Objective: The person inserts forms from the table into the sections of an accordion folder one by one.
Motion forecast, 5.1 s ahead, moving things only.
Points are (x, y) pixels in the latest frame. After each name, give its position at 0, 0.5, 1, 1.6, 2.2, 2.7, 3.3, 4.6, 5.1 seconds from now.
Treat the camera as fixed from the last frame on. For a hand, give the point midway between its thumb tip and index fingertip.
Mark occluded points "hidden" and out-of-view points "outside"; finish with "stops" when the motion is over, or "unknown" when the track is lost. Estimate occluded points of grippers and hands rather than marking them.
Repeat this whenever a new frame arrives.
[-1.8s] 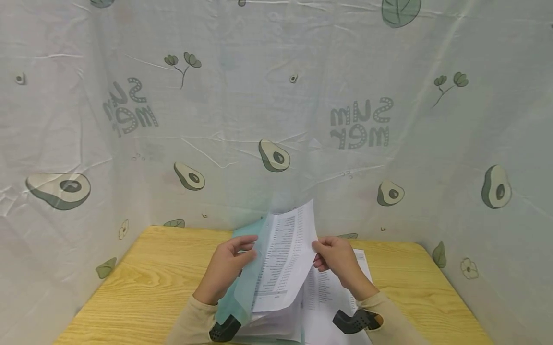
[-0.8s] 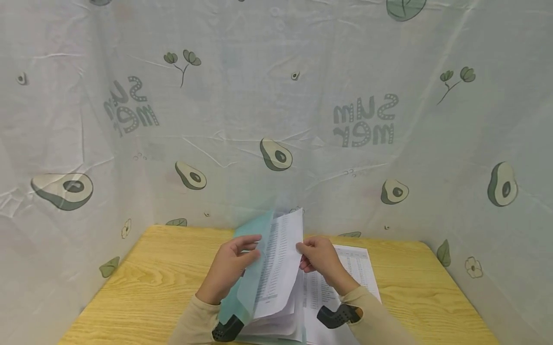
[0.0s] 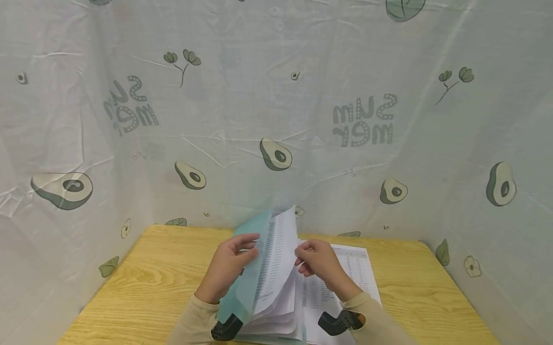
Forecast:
white printed form: (339, 291) (339, 291) (339, 291) (339, 291) (339, 291) (339, 291) (342, 289) (348, 287) (353, 272)
right hand: (301, 252) (295, 251) (300, 255) (349, 261) (363, 269) (372, 274) (378, 286) (381, 276) (383, 260)

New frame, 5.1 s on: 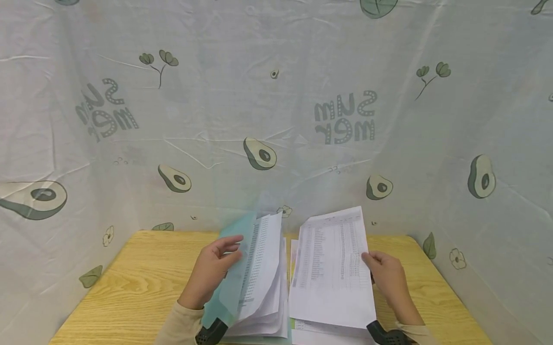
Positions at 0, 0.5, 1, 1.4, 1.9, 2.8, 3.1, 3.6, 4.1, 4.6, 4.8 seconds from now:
white printed form: (333, 267) (340, 250) (341, 247) (337, 249) (330, 252) (315, 259) (309, 261) (306, 261) (305, 265) stops
right hand: (369, 255) (380, 245) (383, 244) (379, 245) (369, 247) (350, 251) (343, 252) (339, 252) stops

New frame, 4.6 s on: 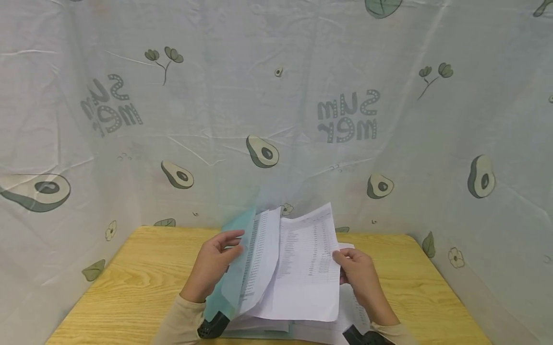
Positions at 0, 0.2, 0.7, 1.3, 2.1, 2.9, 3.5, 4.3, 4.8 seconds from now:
white printed form: (303, 265) (304, 265) (311, 262) (300, 263) (299, 261) (299, 258) (299, 257) (286, 263) (285, 268)
right hand: (338, 255) (338, 255) (349, 251) (332, 256) (329, 251) (330, 245) (324, 241) (304, 245) (304, 266)

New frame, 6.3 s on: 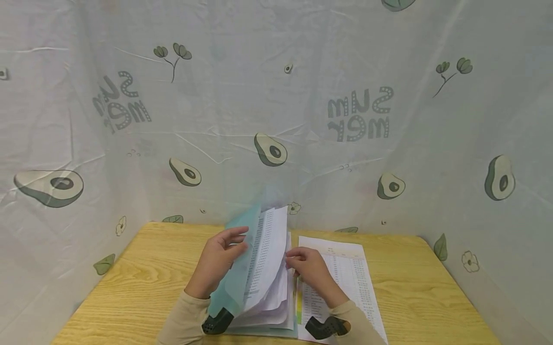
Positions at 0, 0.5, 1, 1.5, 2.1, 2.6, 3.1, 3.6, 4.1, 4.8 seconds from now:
printed form with colored stripe: (337, 287) (337, 287) (337, 287) (337, 287) (337, 287) (335, 288) (335, 287) (332, 282) (334, 266) (341, 253)
right hand: (292, 258) (337, 251) (355, 252) (360, 257) (369, 269) (370, 282) (370, 279) (368, 269) (368, 256) (378, 248)

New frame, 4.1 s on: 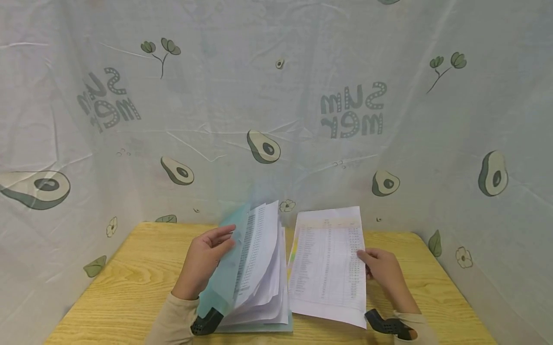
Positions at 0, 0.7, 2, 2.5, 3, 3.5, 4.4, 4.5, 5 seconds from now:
printed form with colored stripe: (328, 265) (335, 251) (341, 244) (339, 243) (333, 245) (333, 245) (317, 251) (315, 252) (308, 258)
right hand: (363, 254) (373, 245) (383, 240) (382, 239) (375, 240) (374, 241) (356, 246) (353, 247) (345, 251)

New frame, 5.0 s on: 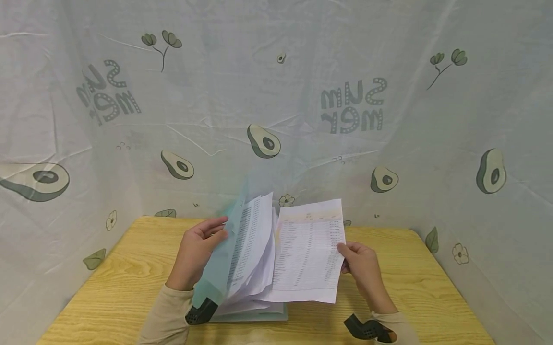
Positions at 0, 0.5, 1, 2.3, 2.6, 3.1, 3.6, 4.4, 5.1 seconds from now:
printed form with colored stripe: (307, 252) (306, 251) (307, 249) (296, 261) (291, 264) (285, 263) (284, 262) (281, 265) (278, 269)
right hand: (343, 246) (342, 247) (343, 246) (323, 250) (315, 250) (297, 248) (305, 264) (293, 271) (285, 270)

